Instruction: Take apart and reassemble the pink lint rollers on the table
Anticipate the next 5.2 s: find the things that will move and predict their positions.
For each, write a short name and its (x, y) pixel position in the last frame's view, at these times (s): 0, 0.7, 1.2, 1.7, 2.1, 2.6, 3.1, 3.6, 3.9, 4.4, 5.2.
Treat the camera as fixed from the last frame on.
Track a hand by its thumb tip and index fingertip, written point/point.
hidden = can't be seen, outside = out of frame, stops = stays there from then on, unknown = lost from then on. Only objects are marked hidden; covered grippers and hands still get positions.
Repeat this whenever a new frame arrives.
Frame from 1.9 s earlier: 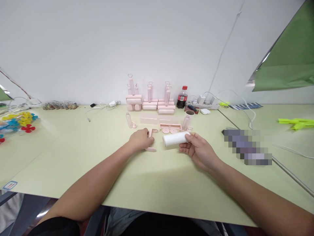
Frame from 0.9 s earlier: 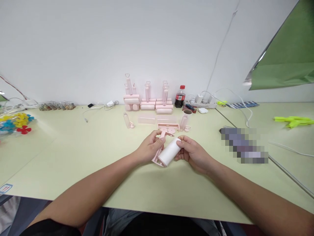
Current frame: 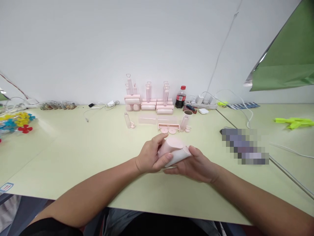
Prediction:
white lint roll: (178, 156) (180, 150) (176, 146) (175, 149) (176, 149) (175, 148) (175, 148) (175, 148) (175, 148) stops
left hand: (170, 155)/(166, 134) (176, 158)/(178, 142) (174, 153)/(169, 148) (171, 151)/(165, 151) (172, 151)/(165, 152) (171, 151)/(164, 151) (171, 150)/(164, 150) (171, 150)/(165, 153) (171, 149)/(163, 153) (170, 149)/(163, 153) (170, 147)/(163, 150)
right hand: (187, 144)/(166, 149) (176, 153)/(172, 143) (171, 153)/(172, 139) (170, 160)/(170, 142) (169, 156)/(170, 147) (170, 155)/(172, 147) (170, 153)/(171, 147) (170, 155)/(170, 146) (170, 154)/(170, 144) (169, 154)/(168, 145) (167, 152)/(166, 143)

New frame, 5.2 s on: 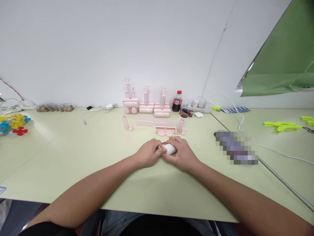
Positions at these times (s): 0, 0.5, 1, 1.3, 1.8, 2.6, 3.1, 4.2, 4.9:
left hand: (167, 148)/(160, 152) (165, 147)/(161, 151) (167, 149)/(163, 146) (170, 152)/(162, 135) (170, 153)/(163, 137) (169, 152)/(164, 137) (159, 143)/(160, 137) stops
right hand: (164, 154)/(163, 145) (163, 153)/(163, 145) (162, 153)/(166, 144) (163, 153)/(167, 144) (164, 153)/(167, 143) (163, 154)/(166, 143) (168, 150)/(169, 138) (226, 150)/(240, 138) (228, 150)/(241, 136)

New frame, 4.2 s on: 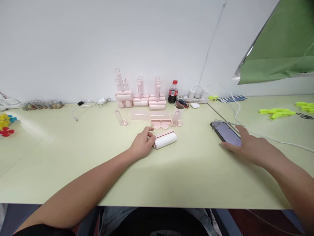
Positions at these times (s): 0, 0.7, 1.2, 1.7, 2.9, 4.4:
black smartphone: (229, 135) (228, 134) (236, 119) (238, 119) (237, 121) (224, 133)
right hand: (221, 140)/(235, 128) (223, 140)/(237, 125) (226, 135)/(248, 118) (227, 135)/(250, 120) (225, 136)/(247, 124) (219, 140)/(231, 132)

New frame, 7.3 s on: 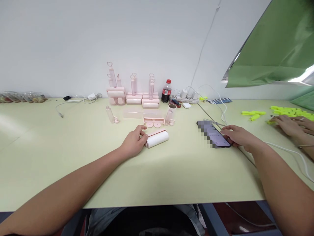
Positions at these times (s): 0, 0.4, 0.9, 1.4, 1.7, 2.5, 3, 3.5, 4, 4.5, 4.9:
right hand: (220, 132)/(221, 132) (216, 133)/(222, 129) (210, 135)/(218, 125) (209, 132)/(219, 124) (210, 132)/(220, 124) (214, 135)/(218, 125) (213, 137)/(217, 126) (210, 132)/(219, 125) (211, 132)/(219, 125) (208, 132)/(218, 124) (215, 134)/(218, 125)

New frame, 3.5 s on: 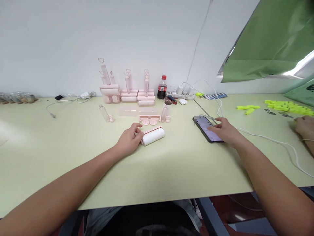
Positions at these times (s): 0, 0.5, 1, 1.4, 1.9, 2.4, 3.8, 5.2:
right hand: (206, 127)/(214, 120) (206, 128)/(214, 120) (203, 127)/(213, 120) (210, 130)/(213, 120) (213, 134)/(212, 121) (215, 134)/(213, 120) (209, 131)/(213, 120) (208, 126)/(213, 120)

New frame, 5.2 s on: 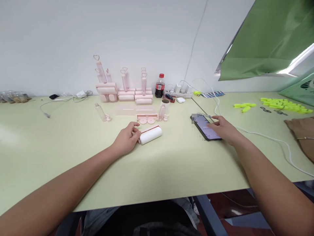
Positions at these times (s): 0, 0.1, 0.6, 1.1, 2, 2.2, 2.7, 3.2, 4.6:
right hand: (205, 124)/(211, 118) (205, 125)/(210, 118) (199, 126)/(210, 117) (207, 124)/(212, 118) (209, 127)/(213, 121) (202, 127)/(212, 118) (211, 127)/(217, 119) (211, 128)/(216, 119) (205, 125)/(211, 119)

